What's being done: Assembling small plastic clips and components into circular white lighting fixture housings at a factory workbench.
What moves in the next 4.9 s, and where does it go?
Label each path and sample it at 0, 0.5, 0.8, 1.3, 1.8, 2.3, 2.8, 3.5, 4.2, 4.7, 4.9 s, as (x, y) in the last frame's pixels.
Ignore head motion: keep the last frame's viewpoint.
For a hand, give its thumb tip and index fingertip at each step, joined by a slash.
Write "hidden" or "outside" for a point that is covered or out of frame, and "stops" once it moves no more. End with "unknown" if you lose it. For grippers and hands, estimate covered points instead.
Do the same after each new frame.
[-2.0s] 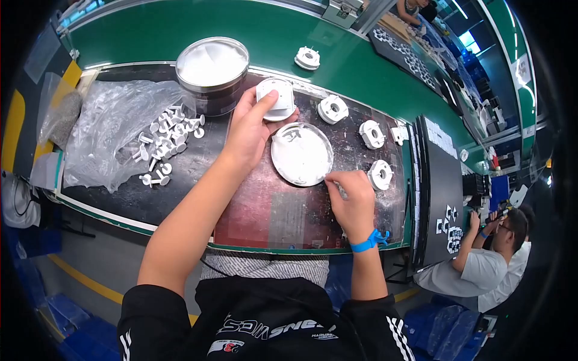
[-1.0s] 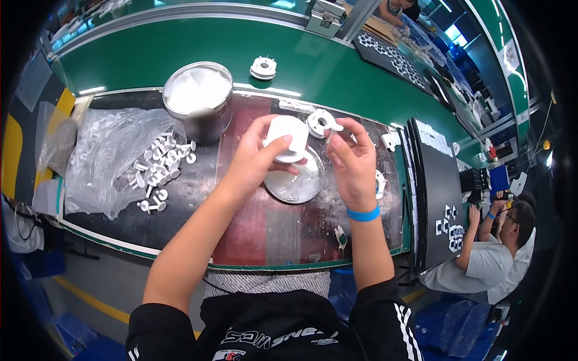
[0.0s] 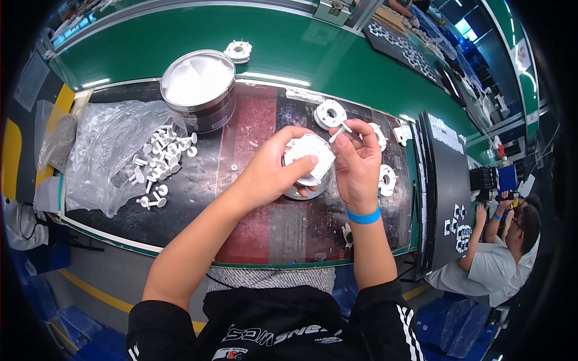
round white fixture housing: (308, 160) (310, 163) (310, 162) (310, 165) (311, 114) (313, 62) (289, 57) stops
round white fixture housing: (238, 52) (238, 52) (238, 52) (238, 52) (238, 52) (238, 52) (238, 52) outside (314, 167) (290, 154) (288, 150)
white flat-headed plastic pin: (340, 132) (339, 135) (340, 134) (336, 139) (314, 93) (311, 54) (289, 43) (289, 43) hidden hidden hidden
square white clip with black ring: hidden hidden hidden hidden hidden hidden hidden (451, 229) (451, 229) (442, 210) (365, 178)
left hand: (318, 159)/(315, 141) (320, 160)/(316, 144) (320, 159)/(317, 145) (320, 161)/(316, 146) (292, 105)/(296, 92) (289, 56)/(277, 58) (237, 12)/outside (157, 24)/(166, 22) (306, 158)/(306, 143) (298, 149)/(306, 146) (307, 160)/(294, 129)
right hand: (339, 139)/(345, 121) (337, 144)/(343, 127) (340, 142)/(344, 126) (338, 148)/(340, 133) (358, 135)/(362, 117) (335, 139)/(337, 127) (344, 140)/(345, 127) (333, 138)/(334, 127) (444, 239)/(451, 237) (437, 217)/(444, 213) (367, 193)/(379, 175)

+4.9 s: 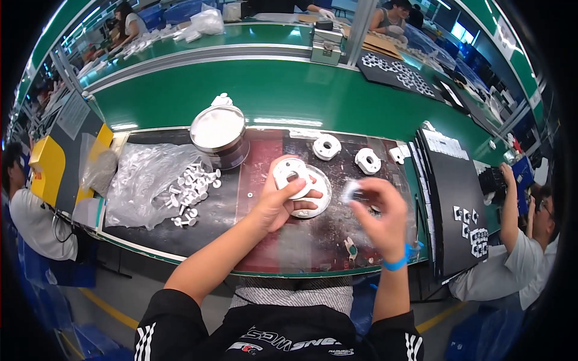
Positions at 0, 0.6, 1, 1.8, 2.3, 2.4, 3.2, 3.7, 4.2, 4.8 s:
round white fixture housing: (292, 178) (276, 167) (292, 177) (296, 177) (272, 161) (269, 160) (260, 154) (264, 157) (262, 156) (297, 184)
white flat-headed plastic pin: hidden hidden hidden hidden hidden hidden (260, 234) (305, 230) (311, 206) (325, 154)
square white clip with black ring: (350, 190) (305, 170) (301, 175) (297, 176) (277, 157) (275, 155) (268, 151) (269, 154) (270, 154) (301, 184)
left hand: (303, 182)/(295, 161) (295, 176)/(280, 155) (282, 162)/(298, 165) (283, 164)/(299, 166) (285, 156)/(284, 150) (283, 156)/(283, 147) (270, 146)/(273, 143) (271, 149)/(273, 146) (271, 147)/(274, 144) (305, 183)/(308, 170)
right hand: (357, 204)/(365, 187) (301, 189)/(313, 155) (311, 190)/(307, 171) (305, 193)/(300, 177) (279, 204)/(268, 195) (245, 212)/(232, 205) (271, 241)/(274, 239) (315, 234)/(317, 230) (315, 210)/(316, 204) (337, 160)/(336, 147)

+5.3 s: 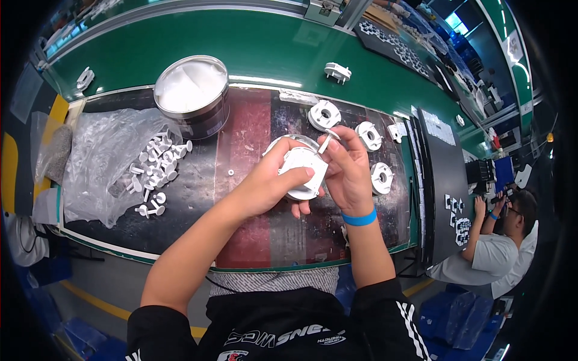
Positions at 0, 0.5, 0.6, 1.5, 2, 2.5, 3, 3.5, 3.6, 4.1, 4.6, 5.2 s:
round white fixture housing: (302, 173) (303, 174) (300, 175) (316, 73) (303, 71) (271, 63) stops
round white fixture housing: (338, 72) (338, 72) (338, 72) (338, 72) (338, 72) (289, 53) (490, 118) (278, 154) (269, 150) (228, 148) (233, 142) (230, 134)
white flat-headed plastic pin: (328, 140) (328, 142) (323, 148) (324, 63) (308, 63) (278, 54) (278, 54) (278, 54) (278, 54) (280, 51) (257, 45) (218, 35)
square white clip with black ring: (306, 171) (308, 172) (306, 172) (338, 72) hidden hidden hidden hidden hidden hidden hidden hidden
left hand: (313, 169)/(309, 155) (313, 170)/(310, 156) (312, 171)/(310, 156) (345, 74)/(325, 66) (323, 68)/(308, 65) (257, 65)/(251, 50) (318, 67)/(312, 50) (235, 138)/(241, 119) (241, 140)/(250, 119) (264, 145)/(272, 128) (266, 141)/(273, 125) (251, 135)/(263, 120)
right hand: (332, 143)/(329, 129) (331, 147)/(331, 132) (329, 155)/(326, 144) (340, 156)/(341, 151) (325, 158)/(326, 152) (330, 151)/(329, 146) (342, 147)/(341, 143) (325, 84)/(325, 77) (321, 58)/(322, 51) (278, 53)/(285, 46) (259, 51)/(264, 44) (238, 44)/(243, 33)

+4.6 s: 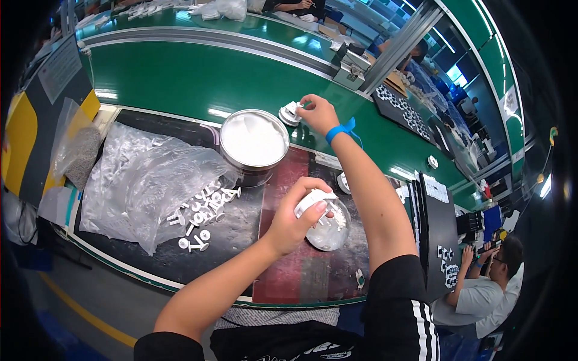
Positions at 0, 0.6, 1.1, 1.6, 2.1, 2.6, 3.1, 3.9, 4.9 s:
round white fixture housing: (315, 206) (322, 201) (361, 234) (364, 244) (366, 225) (373, 238) (383, 246) (371, 233) (345, 219)
square white clip with black ring: hidden hidden hidden hidden hidden hidden (443, 257) (358, 234) (349, 222)
left hand: (325, 204)/(327, 191) (312, 197)/(317, 184) (305, 196)/(326, 197) (319, 211)/(333, 208) (301, 191)/(318, 189) (303, 194)/(319, 190) (319, 209)/(320, 194) (337, 232)/(320, 190) (318, 208)/(326, 191)
right hand: (299, 111)/(303, 104) (283, 100)/(287, 90) (318, 239)/(329, 195) (325, 259)/(348, 216) (347, 235)/(366, 210) (439, 269)/(443, 266) (438, 254)/(446, 251) (357, 244)/(371, 220) (341, 236)/(361, 217)

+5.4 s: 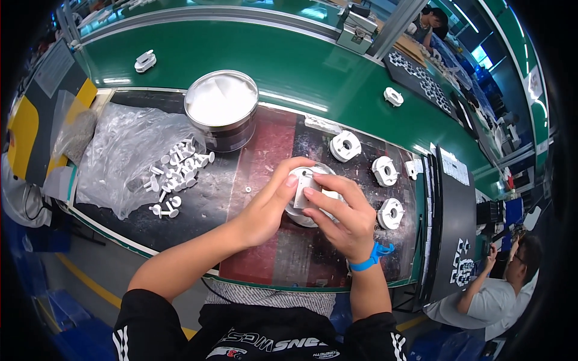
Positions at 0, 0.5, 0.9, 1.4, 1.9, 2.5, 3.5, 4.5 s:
round white fixture housing: (305, 190) (305, 193) (301, 186) (282, 155) (270, 151) stops
white flat-headed plastic pin: hidden hidden hidden hidden hidden (319, 250) (340, 233) (325, 218)
square white clip with black ring: (307, 190) (306, 192) (302, 184) (283, 150) (270, 147) (273, 153) stops
left hand: (294, 177)/(312, 163) (295, 179)/(311, 166) (301, 176)/(311, 161) (288, 150)/(290, 134) (275, 145)/(275, 128) (274, 148)/(277, 132) (279, 149)/(279, 132) (278, 144)/(279, 130)
right hand: (308, 212)/(311, 193) (306, 211)/(311, 192) (310, 207)/(317, 184) (204, 178)/(198, 169) (185, 182)/(182, 173) (316, 258)/(322, 252) (347, 240)/(348, 236) (322, 220)/(321, 217)

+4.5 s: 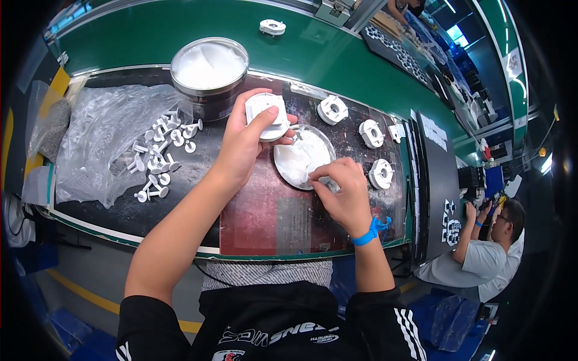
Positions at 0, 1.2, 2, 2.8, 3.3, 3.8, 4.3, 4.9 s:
round white fixture housing: (267, 116) (294, 137) (309, 171) (308, 169) (329, 82) (293, 53) (253, 39) (253, 39)
round white fixture housing: (272, 28) (272, 28) (272, 28) (272, 28) (272, 28) (272, 28) (272, 28) outside
white flat-headed plastic pin: (322, 180) (346, 141) (336, 135) (322, 150) (333, 66) (293, 43) (254, 30) (254, 30)
square white clip with black ring: (267, 112) (297, 133) (319, 163) (318, 164) (320, 79) (285, 54) (254, 36) (254, 36)
left hand: (273, 105)/(270, 93) (301, 135)/(299, 116) (320, 174)/(321, 149) (319, 171)/(318, 150) (321, 85)/(306, 70) (286, 51)/(268, 49) (132, 44)/(136, 30) (132, 37)/(135, 26)
right hand: (318, 183)/(318, 179) (342, 152)/(350, 132) (337, 143)/(336, 129) (334, 155)/(324, 147) (358, 138)/(358, 125) (334, 137)/(331, 128) (322, 146)/(321, 137) (323, 143)/(321, 134)

